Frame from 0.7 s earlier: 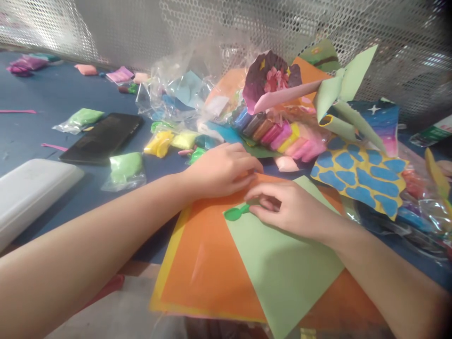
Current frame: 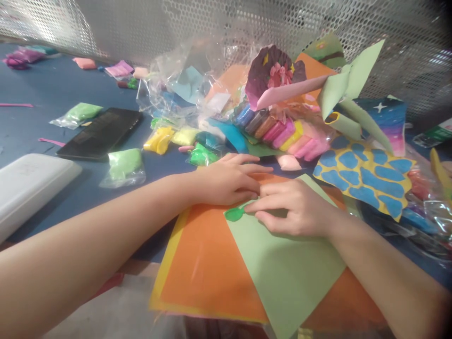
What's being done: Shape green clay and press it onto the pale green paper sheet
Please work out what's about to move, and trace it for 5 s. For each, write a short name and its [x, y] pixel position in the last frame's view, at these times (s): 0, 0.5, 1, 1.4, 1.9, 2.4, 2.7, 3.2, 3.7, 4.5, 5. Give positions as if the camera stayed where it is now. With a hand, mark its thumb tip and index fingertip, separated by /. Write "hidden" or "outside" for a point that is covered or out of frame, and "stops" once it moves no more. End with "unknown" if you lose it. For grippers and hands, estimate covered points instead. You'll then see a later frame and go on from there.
green clay lump: hidden hidden hidden hidden hidden hidden hidden hidden [228, 160] [255, 170] [242, 168]
small green clay piece: [244, 208] [243, 209] [245, 207] [247, 207] [248, 208] [245, 232] stops
left hand: [255, 197]/[257, 200] [256, 200]/[262, 199] [255, 198]/[271, 197] [256, 194]/[270, 197] [255, 194]/[264, 198] [253, 179]/[262, 185] [254, 185]/[261, 190] [233, 158]/[245, 168] [221, 162]/[237, 156] [261, 181]/[262, 168] [241, 171]/[244, 169]
right hand: [260, 212]/[249, 217] [257, 217]/[244, 216] [261, 212]/[249, 216] [264, 209]/[251, 213] [268, 207]/[256, 211] [260, 205]/[246, 203] [258, 207]/[246, 205] [263, 195]/[251, 190] [276, 167]/[264, 169] [263, 174]/[264, 175] [331, 133]/[306, 130]

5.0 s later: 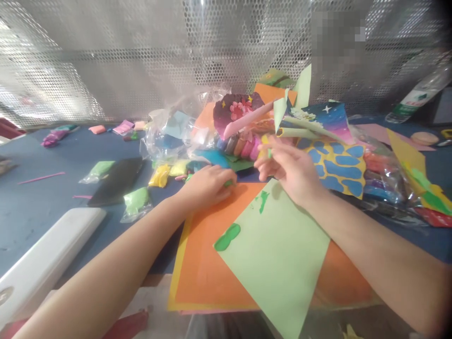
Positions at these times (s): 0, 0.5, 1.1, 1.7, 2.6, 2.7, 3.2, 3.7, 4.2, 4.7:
small green clay piece: [270, 153] [254, 173] [252, 176] [242, 208] [237, 230] [237, 230] [236, 231] [237, 231] [246, 227] [255, 223]
left hand: [228, 187]/[232, 184] [239, 192]/[236, 190] [244, 209]/[256, 203] [244, 212]/[247, 212] [242, 207]/[249, 210] [241, 207]/[247, 211] [242, 210]/[248, 213] [242, 208]/[249, 212] stops
right hand: [272, 149]/[261, 148] [246, 179]/[251, 174] [248, 179]/[240, 175] [243, 213]/[233, 213] [244, 229]/[237, 232] [244, 230]/[236, 233] [250, 228]/[253, 240] [249, 229]/[246, 239] unknown

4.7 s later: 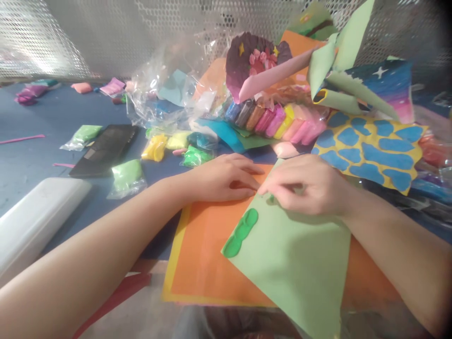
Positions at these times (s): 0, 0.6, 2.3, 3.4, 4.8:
pale green paper sheet: [291, 249] [291, 249] [317, 238] [308, 220] [307, 217]
left hand: [251, 194]/[260, 195] [236, 147]/[244, 151] [302, 290]/[293, 274] [305, 312]/[304, 268] [307, 303]/[309, 263]

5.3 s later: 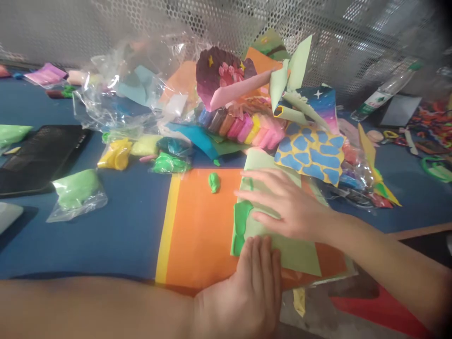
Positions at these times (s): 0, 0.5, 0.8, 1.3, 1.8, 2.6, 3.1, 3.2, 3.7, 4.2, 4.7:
pale green paper sheet: [277, 215] [277, 215] [277, 215] [277, 215] [277, 215] [277, 215] [277, 215] [277, 215] [277, 215] [274, 221] [268, 221]
left hand: [288, 316]/[278, 256] [273, 291]/[276, 256] [274, 292]/[276, 256] [286, 295]/[277, 255] [278, 310]/[299, 267] [279, 314]/[299, 267] [282, 326]/[300, 268] [279, 325]/[300, 268] [279, 314]/[304, 264] [234, 265]/[247, 229] [223, 246]/[221, 193]
right hand: [258, 213]/[237, 197] [248, 214]/[240, 214] [251, 208]/[241, 211] [252, 218]/[242, 223] [255, 225]/[239, 226] [252, 227]/[238, 221] [252, 211]/[239, 210] [252, 206]/[239, 208] [256, 191]/[242, 187] [257, 221]/[242, 204] [241, 213]/[242, 198]

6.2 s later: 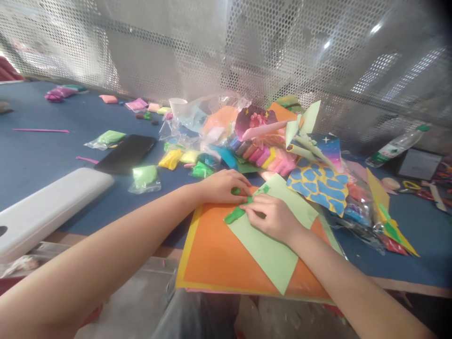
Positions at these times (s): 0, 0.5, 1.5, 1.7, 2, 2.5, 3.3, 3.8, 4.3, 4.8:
left hand: [246, 200]/[250, 198] [245, 195]/[254, 193] [249, 205]/[257, 199] [250, 208]/[257, 199] [250, 208]/[257, 199] [234, 219]/[258, 188] [239, 234]/[258, 189] [240, 221]/[258, 186] [235, 224]/[258, 188] [276, 263]/[282, 261]
right hand: [249, 208]/[246, 219] [254, 204]/[248, 212] [243, 233]/[232, 226] [244, 235]/[234, 229] [243, 236]/[233, 231] [243, 232]/[233, 228] [258, 210]/[246, 212] [249, 224]/[235, 223] [251, 215]/[242, 219] unknown

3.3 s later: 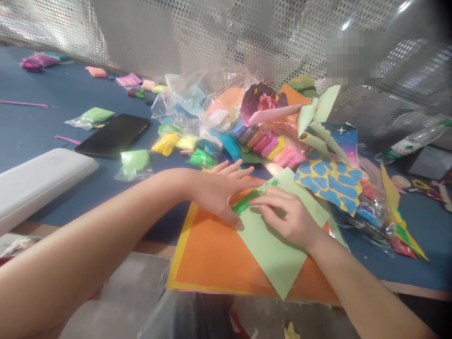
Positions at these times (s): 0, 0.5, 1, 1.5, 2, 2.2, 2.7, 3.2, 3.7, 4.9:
pale green paper sheet: [280, 232] [280, 232] [280, 232] [280, 232] [280, 232] [280, 232] [276, 219] [261, 221] [248, 225] [249, 223]
left hand: [239, 231]/[262, 182] [240, 216]/[263, 178] [235, 219]/[263, 181] [282, 268]/[288, 265] [279, 308]/[311, 279] [277, 308]/[315, 284] [272, 315]/[314, 282] [297, 304]/[298, 274] [281, 282]/[300, 261] [284, 280]/[302, 263]
right hand: [263, 205]/[248, 207] [251, 220]/[235, 218] [253, 210]/[242, 213] unknown

